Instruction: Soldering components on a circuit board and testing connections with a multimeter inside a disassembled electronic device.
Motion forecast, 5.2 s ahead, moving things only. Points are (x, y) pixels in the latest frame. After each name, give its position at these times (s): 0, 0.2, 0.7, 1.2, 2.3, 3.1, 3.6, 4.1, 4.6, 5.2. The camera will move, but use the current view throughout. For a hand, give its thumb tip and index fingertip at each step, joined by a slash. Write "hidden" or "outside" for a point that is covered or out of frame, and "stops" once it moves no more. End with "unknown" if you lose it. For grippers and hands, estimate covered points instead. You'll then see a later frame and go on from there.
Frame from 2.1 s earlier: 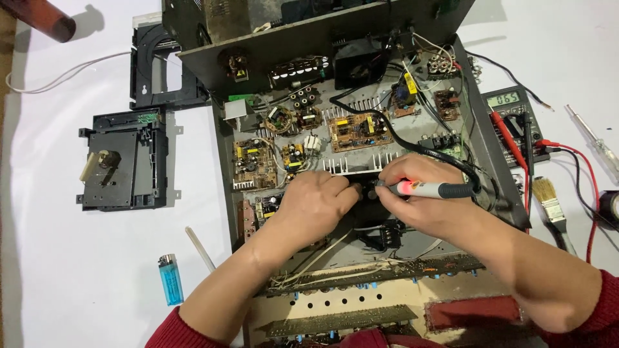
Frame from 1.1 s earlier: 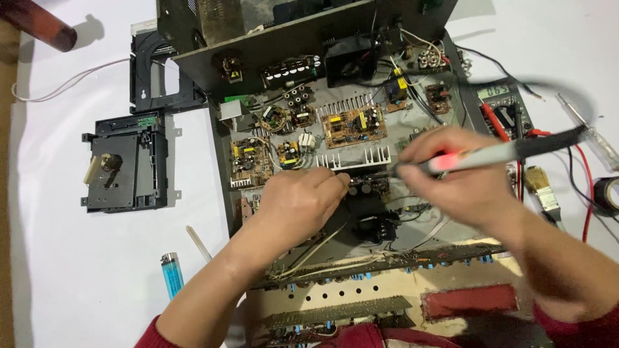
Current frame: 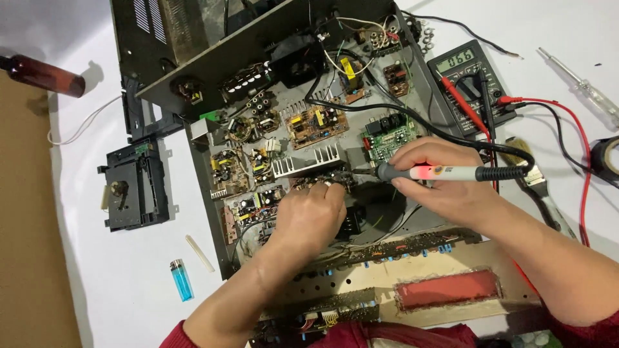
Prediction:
white and gray soldering iron: (440, 173) (440, 173) (436, 177) (431, 177) (428, 182) (436, 186) (423, 187) (391, 212) stops
left hand: (335, 198)/(333, 206) (334, 198)/(331, 206) (336, 194)/(333, 203) (336, 194)/(335, 200) (336, 192)/(334, 199) (334, 206)/(326, 211) (335, 207)/(330, 207) (339, 198)/(338, 198) (331, 197)/(341, 197) (337, 196)/(343, 195)
right hand: (391, 179)/(396, 170) (392, 177)/(395, 169) (388, 180)/(392, 172) (385, 181)/(388, 172) (386, 180)/(387, 174) (386, 189)/(391, 184) (375, 190)/(380, 188) (359, 211)/(356, 202) (360, 210)/(356, 201) (360, 206)/(358, 199)

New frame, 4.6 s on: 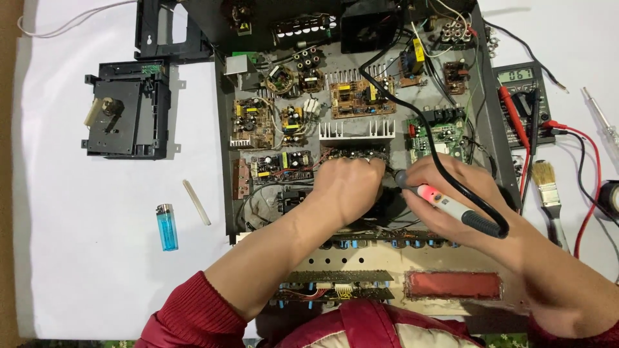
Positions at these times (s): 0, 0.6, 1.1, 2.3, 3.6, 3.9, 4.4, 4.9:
white and gray soldering iron: (440, 200) (440, 196) (493, 202) (465, 211) (440, 211) (440, 211) (443, 208) (431, 221)
small yellow-handled tool: hidden hidden hidden hidden (361, 176) (361, 176) (357, 178) (331, 188)
left hand: (362, 176)/(369, 178) (366, 176)/(370, 177) (362, 182)/(367, 191) (371, 186)/(370, 181) (354, 185)/(348, 184) (356, 183)/(347, 182) (355, 183)/(351, 180) (328, 195)/(330, 184)
right hand: (408, 192)/(406, 183) (408, 189)/(409, 181) (434, 191)/(441, 188) (420, 197)/(428, 197) (397, 194)/(408, 198) (390, 197)/(396, 188) (403, 194)/(405, 192) (392, 201)/(393, 201)

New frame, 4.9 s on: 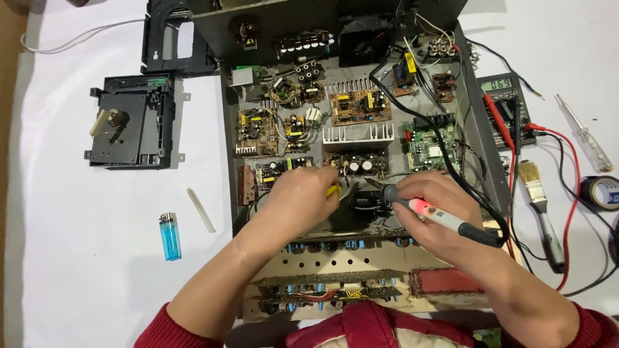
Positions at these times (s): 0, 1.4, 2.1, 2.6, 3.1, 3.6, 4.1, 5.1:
white and gray soldering iron: (432, 213) (390, 221) (384, 214) (567, 141) (524, 174) (511, 182) (502, 185) (505, 183)
small yellow-handled tool: (334, 190) hidden (328, 183) (384, 174) hidden hidden hidden hidden
left hand: (332, 196)/(333, 187) (326, 186)/(323, 187) (321, 189)/(315, 186) (380, 182)/(373, 175) (405, 164)/(405, 161) (404, 160)/(400, 165) stops
right hand: (395, 196)/(396, 196) (356, 212)/(354, 202) (362, 215)/(363, 206) (479, 162)/(513, 146) (465, 161)/(485, 162) (458, 165)/(473, 167) (454, 168)/(468, 169) (455, 168)/(468, 169)

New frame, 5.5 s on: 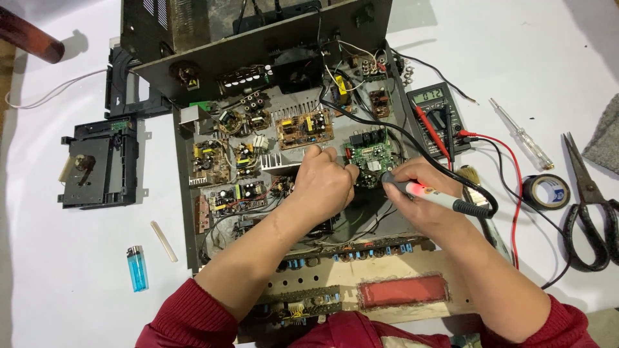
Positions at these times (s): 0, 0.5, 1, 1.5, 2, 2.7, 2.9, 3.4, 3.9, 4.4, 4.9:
white and gray soldering iron: (428, 193) (448, 189) (474, 185) (437, 193) (433, 192) (435, 191) (488, 183) (485, 152) (475, 152) (470, 154) (469, 155)
left hand: (349, 179)/(343, 181) (349, 176)/(347, 178) (352, 185)/(349, 178) (353, 181)/(347, 182) (354, 178)/(349, 184) (353, 177)/(349, 184) (355, 162)/(354, 165) (361, 158)/(360, 159) stops
right hand: (383, 181)/(395, 184) (398, 176)/(412, 180) (413, 173)/(435, 179) (392, 176)/(406, 180) (390, 180)/(403, 181) (390, 181)/(404, 182) (421, 165)/(443, 169) (429, 146)/(449, 148) (420, 147)/(440, 148) (414, 151)/(434, 151) (414, 151)/(434, 151)

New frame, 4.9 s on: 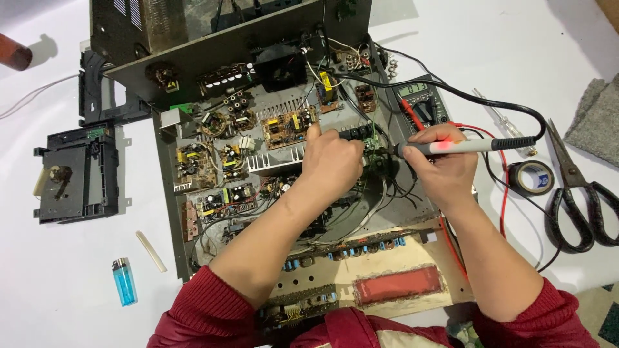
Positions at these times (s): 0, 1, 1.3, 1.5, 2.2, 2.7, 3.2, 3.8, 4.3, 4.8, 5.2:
white and gray soldering iron: (457, 146) (493, 139) (493, 140) (495, 140) (502, 96) (475, 104) (472, 102) (444, 119) (442, 122) (440, 128) (461, 128)
small yellow-handled tool: hidden (355, 151) hidden hidden hidden hidden (360, 136) (359, 134) (359, 135) (358, 137) (355, 131)
left hand: (355, 155)/(353, 157) (353, 155)/(351, 150) (354, 156)/(355, 152) (351, 153)/(350, 161) (341, 153)/(346, 172) (358, 143)/(352, 151) (364, 139)/(359, 150) (363, 140)/(359, 149) stops
right hand: (403, 145)/(423, 144) (435, 136)/(455, 136) (436, 135)/(456, 136) (438, 134)/(456, 135) (450, 106)/(473, 90) (429, 114)/(447, 102) (426, 112)/(445, 101) (405, 127)/(422, 117) (405, 128)/(419, 123) (404, 132)/(417, 130) (417, 127)/(430, 128)

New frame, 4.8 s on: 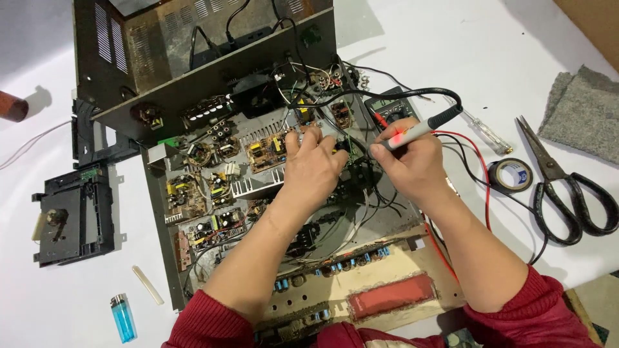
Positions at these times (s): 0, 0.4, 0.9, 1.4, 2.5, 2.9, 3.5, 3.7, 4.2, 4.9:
white and gray soldering iron: (407, 136) (425, 135) (415, 138) (411, 138) (420, 135) (414, 135) (413, 135) (412, 135) (414, 135) (427, 72)
left hand: (337, 158)/(335, 166) (335, 156)/(333, 163) (339, 161)/(335, 165) (340, 160)/(334, 165) (334, 154)/(329, 161) (338, 154)/(330, 163) (340, 156)/(331, 169) (338, 156)/(331, 169) (338, 161)/(332, 168) (327, 123)/(325, 124)
right hand: (374, 143)/(387, 141) (384, 138)/(398, 137) (380, 139)/(393, 139) (378, 139)/(391, 139) (381, 137)/(393, 135) (375, 138)/(389, 135) (375, 139)/(389, 135) (376, 139)/(390, 135) (379, 138)/(392, 134) (390, 82)/(400, 76)

